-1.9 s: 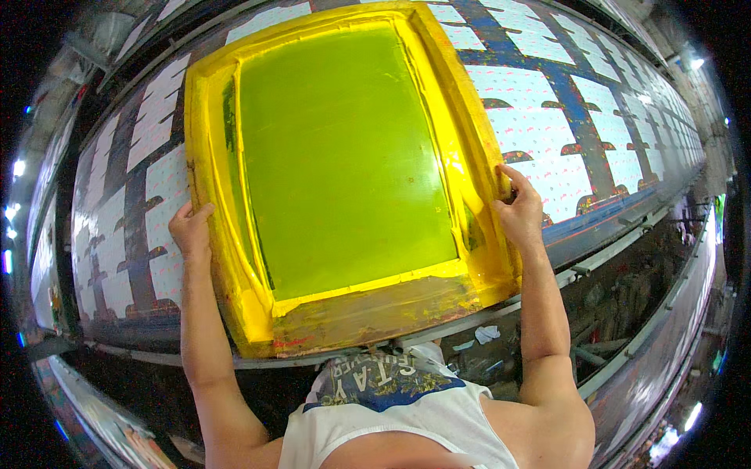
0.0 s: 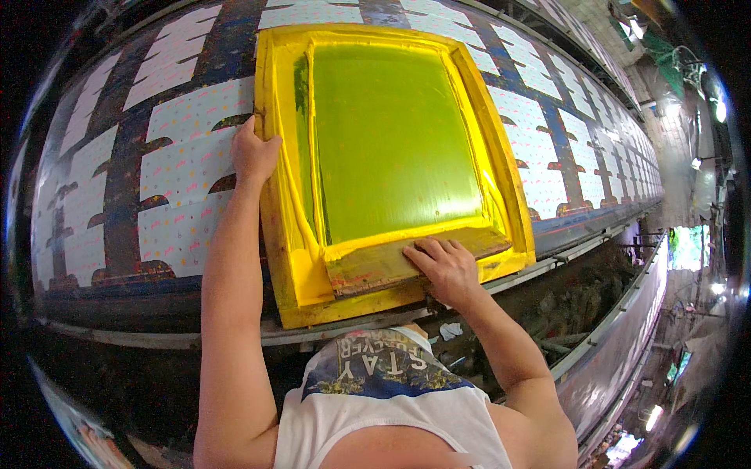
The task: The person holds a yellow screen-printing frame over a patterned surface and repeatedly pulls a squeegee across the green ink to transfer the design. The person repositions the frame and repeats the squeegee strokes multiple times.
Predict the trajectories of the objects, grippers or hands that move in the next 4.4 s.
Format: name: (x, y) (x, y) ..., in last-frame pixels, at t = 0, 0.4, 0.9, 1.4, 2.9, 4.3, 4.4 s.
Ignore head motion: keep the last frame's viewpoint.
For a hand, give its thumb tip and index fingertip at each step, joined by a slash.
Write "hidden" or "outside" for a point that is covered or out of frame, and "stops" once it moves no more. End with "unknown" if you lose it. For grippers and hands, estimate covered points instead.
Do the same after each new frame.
yellow screen-printing frame with green mesh: (391, 147) (386, 145) (377, 148) (379, 146) (371, 142) (474, 135) (488, 137)
wooden squeegee: (420, 260) (394, 124) (381, 45) (387, 68) (368, 268) (482, 259) (497, 254)
left hand: (273, 135)/(251, 117) (265, 143)/(242, 127) (258, 147)/(237, 135) (257, 143)/(237, 134) (250, 153)/(224, 165) (313, 146)/(299, 133) (343, 145)/(329, 132)
right hand: (429, 268)/(408, 249) (402, 134)/(383, 121) (382, 43)/(367, 34) (386, 66)/(381, 62) (495, 244)/(502, 220) (550, 181)/(552, 159) (555, 182)/(558, 162)

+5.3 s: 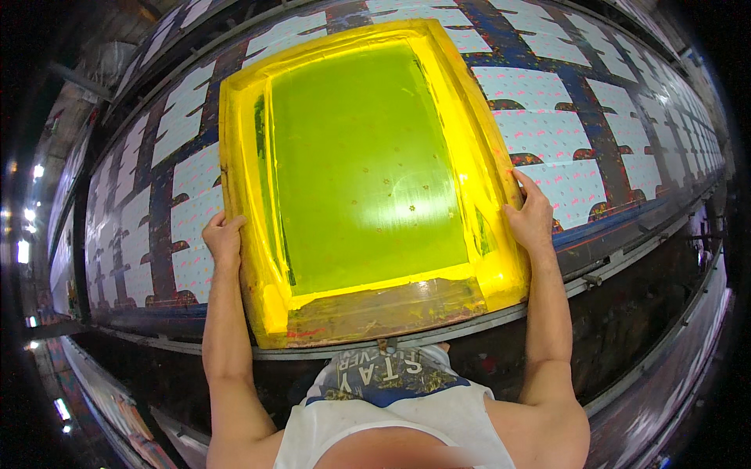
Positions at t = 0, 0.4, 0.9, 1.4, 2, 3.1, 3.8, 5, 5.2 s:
yellow screen-printing frame with green mesh: (361, 168) (371, 170) (381, 167) (372, 170) (364, 169) (360, 174) (363, 170) (349, 177) (350, 173)
wooden squeegee: (387, 311) (394, 311) (387, 308) (384, 316) (355, 152) (350, 112) (379, 297) (365, 318) (365, 318)
left hand: (242, 219)/(234, 208) (248, 211)/(240, 200) (259, 176)/(243, 160) (258, 176)/(241, 161) (251, 182)/(235, 174) (242, 183)/(228, 178) (247, 182)/(236, 176) (235, 205)/(220, 199) (233, 204)/(218, 202)
right hand: (510, 208)/(515, 174) (468, 282)/(462, 246) (408, 317)/(382, 292) (404, 323)/(379, 301) (367, 160)/(347, 150) (359, 111)/(353, 110) (385, 298)/(379, 288) (354, 241)/(355, 227) (378, 219)/(372, 209)

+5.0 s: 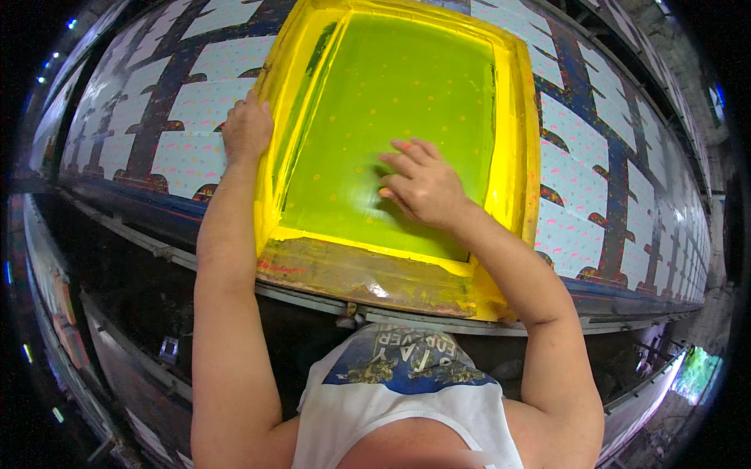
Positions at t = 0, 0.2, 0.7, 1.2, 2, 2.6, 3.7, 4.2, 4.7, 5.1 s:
yellow screen-printing frame with green mesh: (393, 131) (397, 128) (405, 132) (414, 130) (568, 169) (567, 173) (568, 183) (566, 176) (552, 174) (551, 173)
wooden squeegee: (366, 279) (366, 279) (371, 278) (383, 280) (562, 328) (563, 324) (563, 311) (559, 309) (579, 241) (612, 130)
left hand: (266, 105)/(251, 93) (264, 103)/(248, 95) (254, 115)/(249, 103) (248, 98)/(248, 87) (397, 112)/(381, 89) (410, 121)/(398, 102) (487, 101)/(473, 72) (479, 100)/(460, 69) (466, 103)/(448, 72) (462, 102)/(441, 73)
right hand: (385, 194)/(391, 180) (420, 184)/(420, 171) (511, 233)/(536, 200) (522, 224)/(536, 199) (616, 256)/(628, 235) (614, 260)/(628, 237) (577, 319)/(571, 303) (568, 312)/(568, 298) (580, 249)/(578, 230) (583, 127)/(574, 110)

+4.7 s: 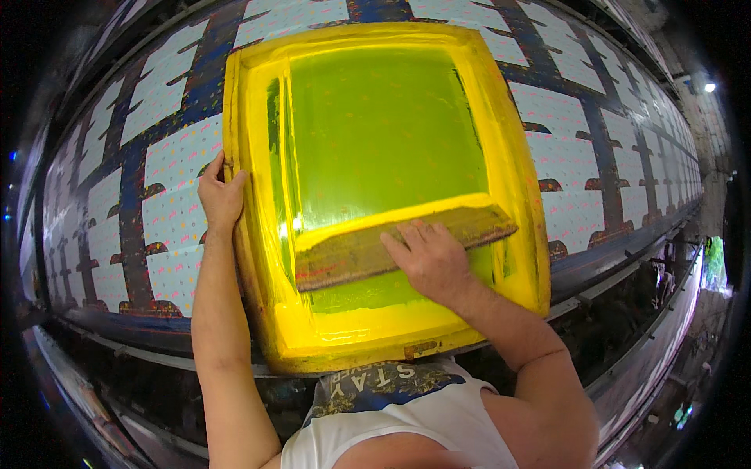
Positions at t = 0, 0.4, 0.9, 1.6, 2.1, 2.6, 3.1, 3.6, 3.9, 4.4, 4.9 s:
yellow screen-printing frame with green mesh: (385, 170) (383, 170) (362, 175) (367, 162) (374, 165) (367, 162) (374, 178) (381, 175) (419, 167) (529, 163) (543, 165)
wooden squeegee: (406, 244) (375, 101) (369, 46) (399, 221) (395, 327) (387, 337) (383, 327) (388, 334) (424, 329) (530, 306) (542, 299)
left hand: (242, 171)/(223, 152) (238, 172)/(219, 157) (240, 167)/(224, 158) (245, 153)/(233, 150) (253, 184)/(233, 178) (231, 194)/(214, 201) (225, 206)/(212, 205) (216, 215)/(211, 204) (226, 202)/(222, 189) (362, 185)/(345, 169) (402, 182)/(382, 168)
right hand: (403, 255)/(391, 235) (383, 104)/(364, 94) (375, 46)/(362, 38) (415, 223)/(392, 216) (391, 341)/(386, 319) (457, 341)/(459, 321) (509, 242)/(524, 204) (524, 234)/(533, 196) (550, 218)/(556, 182) (601, 216)/(608, 189) (608, 216)/(614, 191)

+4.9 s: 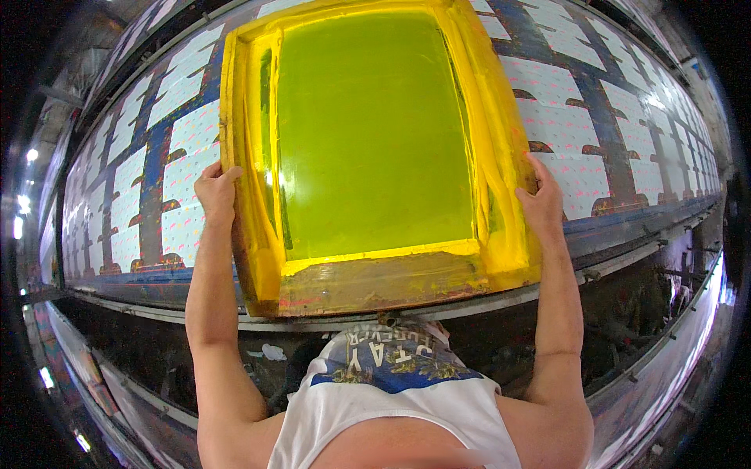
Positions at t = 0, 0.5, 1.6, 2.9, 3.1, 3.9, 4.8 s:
yellow screen-printing frame with green mesh: (373, 131) (373, 143) (388, 143) (361, 128) (362, 130) (352, 139) (348, 135)
wooden squeegee: (383, 283) (384, 282) (399, 287) (387, 217) (382, 146) (375, 18) (390, 170)
left hand: (238, 170)/(230, 161) (247, 173)/(240, 163) (256, 184)/(239, 165) (266, 171)/(248, 158) (263, 175)/(245, 163) (257, 184)/(239, 175) (260, 170)/(246, 163)
right hand: (520, 189)/(528, 153) (526, 200)/(535, 171) (504, 259)/(501, 242) (401, 226)/(383, 210) (394, 149)/(374, 137) (380, 21)/(366, 13) (404, 171)/(381, 164)

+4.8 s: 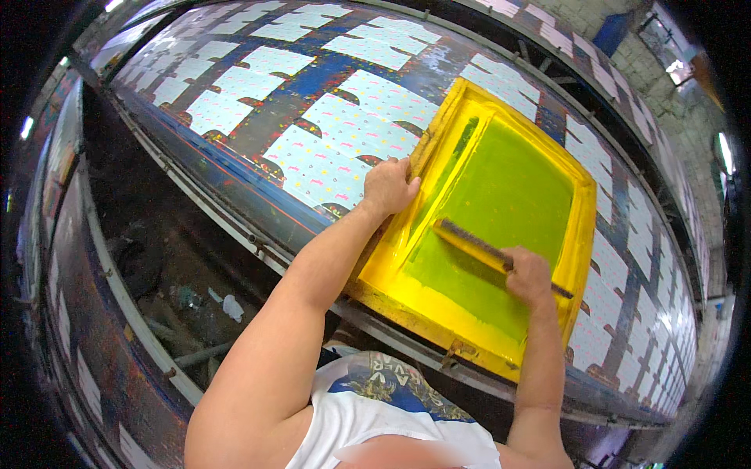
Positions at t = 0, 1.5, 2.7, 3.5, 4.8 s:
yellow screen-printing frame with green mesh: (499, 217) (504, 228) (580, 260) (605, 298) (588, 296)
wooden squeegee: (505, 260) (440, 327) (524, 357) (558, 388) (573, 381)
left hand: (417, 181)/(406, 165) (386, 167)/(374, 166) (468, 194)/(469, 183) (532, 263)/(530, 250) (539, 247)/(537, 217)
right hand: (513, 268)/(501, 252) (541, 337)/(563, 320) (604, 336)/(620, 320) (611, 364)/(626, 349) (578, 390)/(578, 375)

